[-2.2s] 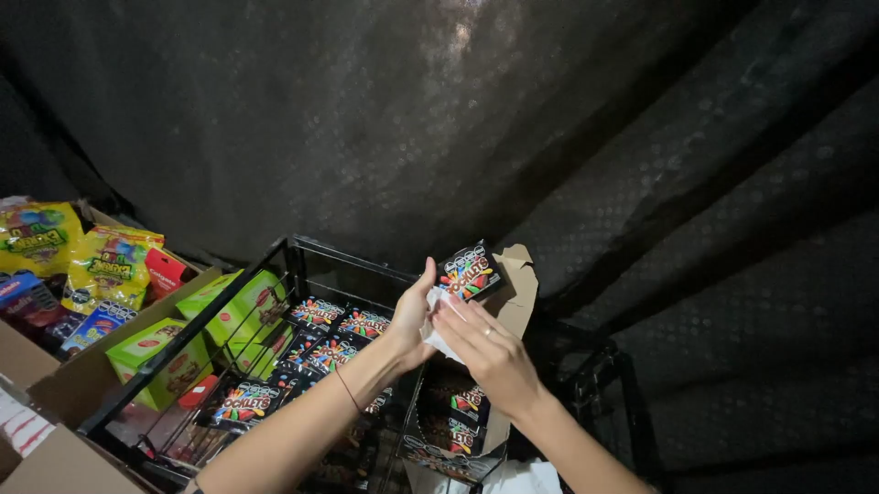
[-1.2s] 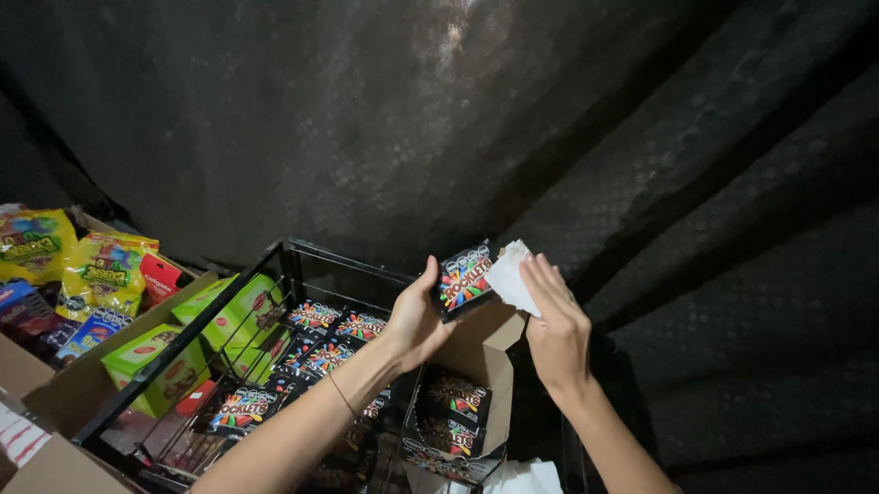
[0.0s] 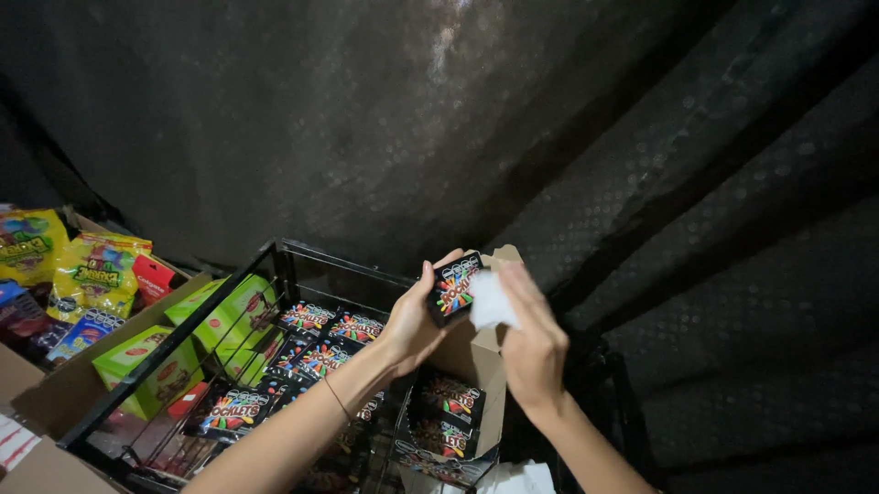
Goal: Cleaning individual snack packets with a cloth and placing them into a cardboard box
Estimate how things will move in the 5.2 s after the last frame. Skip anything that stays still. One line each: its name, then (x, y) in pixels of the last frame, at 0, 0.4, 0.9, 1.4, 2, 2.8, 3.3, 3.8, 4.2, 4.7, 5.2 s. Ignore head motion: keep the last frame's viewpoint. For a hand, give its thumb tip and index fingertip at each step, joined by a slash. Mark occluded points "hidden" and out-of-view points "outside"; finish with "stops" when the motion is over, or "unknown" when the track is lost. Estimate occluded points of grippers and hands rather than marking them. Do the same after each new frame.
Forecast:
white cleaning cloth: (492, 301) (459, 294) (515, 288) (525, 298) (457, 311) (473, 311) (509, 279) (462, 292) (458, 298) (495, 281) (452, 300)
black Rocklets candy packet: (456, 287) (448, 299) (483, 287) (468, 294) (455, 279) (457, 277) (460, 287) (454, 291) (455, 294) (463, 299) (449, 303)
left hand: (426, 260)/(466, 250) (420, 261)/(482, 267) (469, 299)/(445, 248) (451, 278)/(479, 289) (419, 265)/(461, 258) (428, 269)/(465, 270) (432, 272)/(463, 276) (432, 271)/(467, 274) (432, 269)/(472, 278) stops
right hand: (525, 308)/(507, 268) (443, 340)/(469, 282) (501, 299)/(494, 287) (501, 297)/(504, 286) (485, 321)/(467, 294) (501, 316)/(480, 288) (532, 306)/(519, 268) (494, 324)/(469, 277) (480, 320)/(464, 283) (508, 312)/(502, 265) (456, 327)/(459, 279)

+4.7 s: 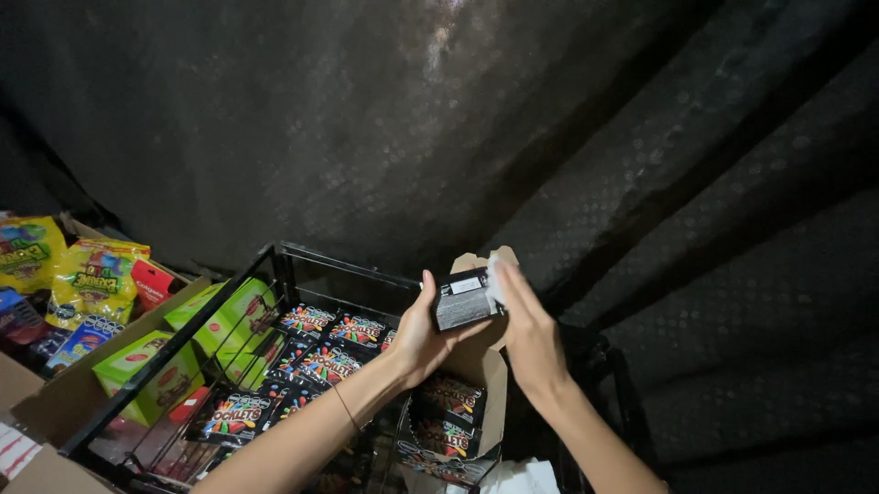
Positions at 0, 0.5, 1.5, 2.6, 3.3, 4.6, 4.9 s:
white cleaning cloth: (496, 280) (453, 300) (441, 336) (505, 356) (463, 426) (467, 342) (464, 346)
black Rocklets candy packet: (464, 299) (450, 303) (451, 282) (481, 322) (451, 428) (453, 437) (453, 437)
left hand: (425, 271)/(478, 279) (426, 272)/(478, 281) (394, 249)/(469, 265) (453, 278)/(451, 264) (444, 272)/(445, 262) (336, 369)/(314, 332) (337, 385)/(311, 330)
right hand: (509, 311)/(502, 265) (457, 327)/(460, 279) (468, 343)/(442, 327) (488, 319)/(488, 300) (443, 407)/(445, 400) (466, 350)/(466, 301) (469, 354)/(463, 307)

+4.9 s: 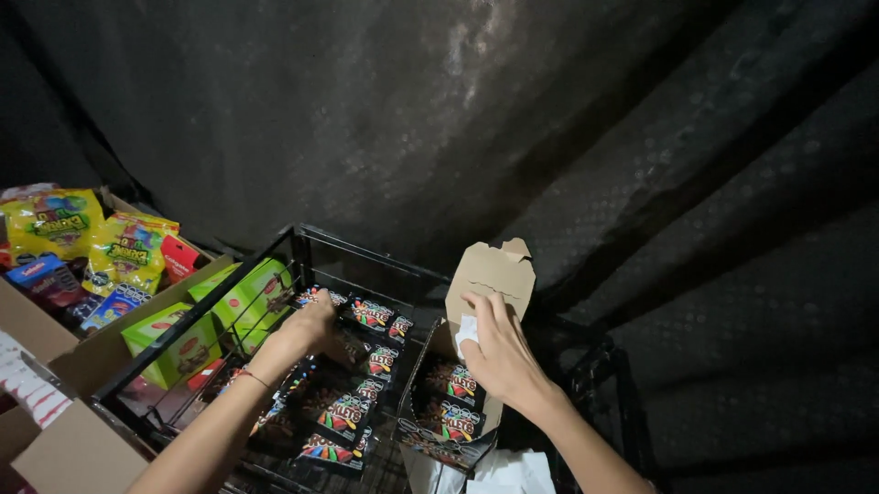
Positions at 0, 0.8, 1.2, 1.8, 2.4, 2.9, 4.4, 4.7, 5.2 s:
white cleaning cloth: (467, 332) (473, 321) (497, 302) (541, 283) (471, 297) (459, 310) (475, 290) (474, 292) (459, 299)
black Rocklets candy packet: (343, 349) (351, 348) (413, 270) (477, 288) (468, 287) (479, 286) (453, 272) (450, 267) (447, 266)
left hand: (344, 364)/(323, 310) (342, 360)/(331, 327) (402, 275)/(390, 276) (469, 283)/(481, 270) (478, 317)/(489, 295) (477, 321)/(486, 308) (441, 255)/(467, 267) (434, 252)/(464, 258) (428, 250)/(461, 259)
right hand: (471, 340)/(468, 295) (475, 327)/(468, 301) (496, 304)/(492, 287) (538, 285)/(541, 268) (490, 304)/(471, 279) (474, 321)/(446, 299) (493, 303)/(476, 272) (493, 304)/(477, 272) (478, 313)/(459, 284)

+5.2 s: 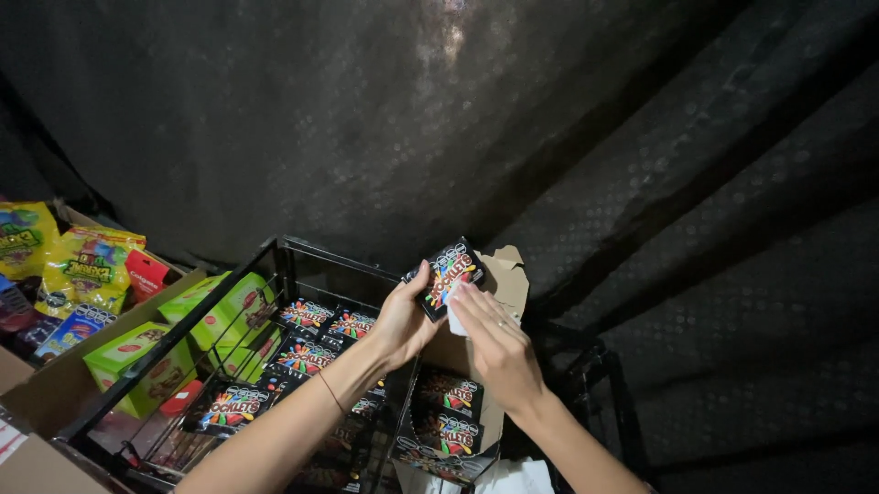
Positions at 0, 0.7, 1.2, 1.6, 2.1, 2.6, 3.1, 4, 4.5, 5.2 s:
white cleaning cloth: (457, 310) (464, 303) (456, 320) (454, 332) (463, 291) (503, 328) (495, 340) (446, 340) (483, 311) (464, 300)
black Rocklets candy packet: (448, 279) (466, 302) (468, 286) (461, 285) (464, 290) (488, 279) (461, 295) (453, 282) (453, 287) (458, 296)
left hand: (422, 260)/(456, 268) (436, 270)/(483, 282) (422, 262)/(479, 296) (418, 259)/(475, 277) (423, 264)/(484, 278) (466, 292)/(453, 253) (450, 281)/(468, 294) (424, 266)/(462, 285) (424, 267)/(461, 273) (421, 266)/(477, 281)
right hand: (477, 323)/(457, 295) (482, 315)/(468, 286) (463, 339)/(431, 318) (473, 335)/(453, 334) (451, 337)/(459, 290) (503, 298)/(497, 288) (481, 312)/(477, 305) (452, 345)/(428, 327) (497, 316)/(469, 295) (484, 318)/(465, 285)

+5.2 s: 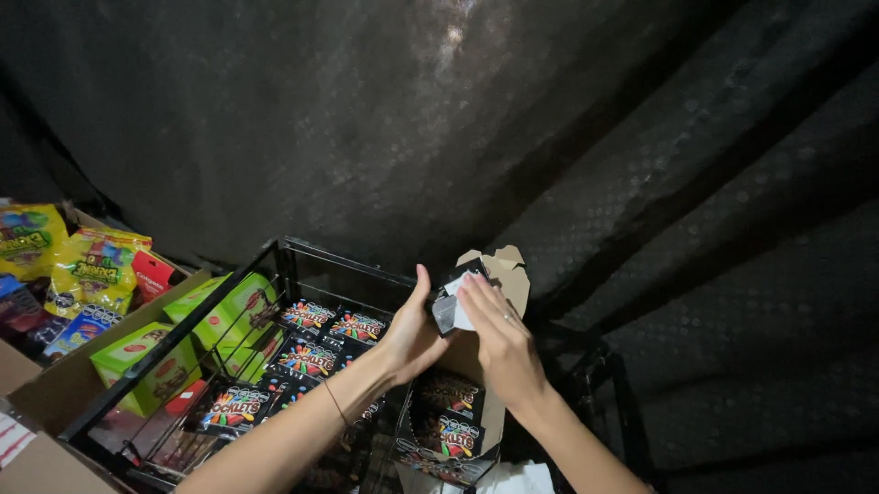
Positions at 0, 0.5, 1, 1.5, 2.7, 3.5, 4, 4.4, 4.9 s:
white cleaning cloth: (463, 302) (483, 297) (462, 318) (469, 330) (481, 353) (527, 356) (465, 373) (531, 378) (473, 327)
black Rocklets candy packet: (457, 298) (464, 310) (473, 305) (463, 296) (471, 335) (490, 364) (460, 390) stops
left hand: (420, 267)/(477, 282) (426, 272)/(484, 290) (424, 274)/(478, 292) (418, 267)/(479, 291) (477, 308)/(504, 292) (461, 291)/(464, 294) (455, 286)/(456, 284) (450, 280)/(450, 275) (346, 398)/(324, 367)
right hand: (483, 320)/(464, 287) (494, 307)/(483, 274) (473, 336)/(447, 300) (462, 343)/(436, 320) (439, 356)/(473, 294) (496, 340)/(498, 331) (471, 371)/(464, 363) (454, 362)/(463, 357) (475, 348)/(464, 300)

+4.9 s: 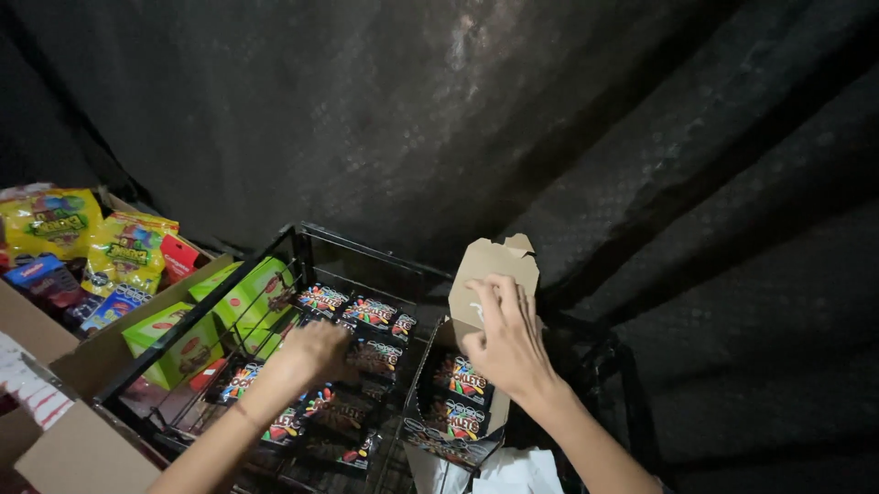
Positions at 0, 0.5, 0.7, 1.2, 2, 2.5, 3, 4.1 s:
white cleaning cloth: (479, 312) (476, 303) (482, 304) (523, 289) (516, 287) (447, 303) (451, 294) (486, 275)
black Rocklets candy packet: (336, 409) (338, 408) (358, 391) (463, 266) (473, 295) (481, 287) (490, 284) (466, 294)
left hand: (356, 378)/(336, 347) (347, 408)/(344, 369) (350, 405)/(352, 384) (451, 256)/(457, 253) (460, 285)/(481, 273) (437, 261)/(483, 279) (410, 253)/(482, 269) (448, 269)/(479, 258)
right hand: (481, 332)/(472, 286) (494, 312)/(472, 287) (500, 309)/(478, 283) (545, 291)/(526, 266) (514, 295)/(524, 279) (469, 315)/(456, 290) (476, 314)/(462, 283) (508, 300)/(499, 265)

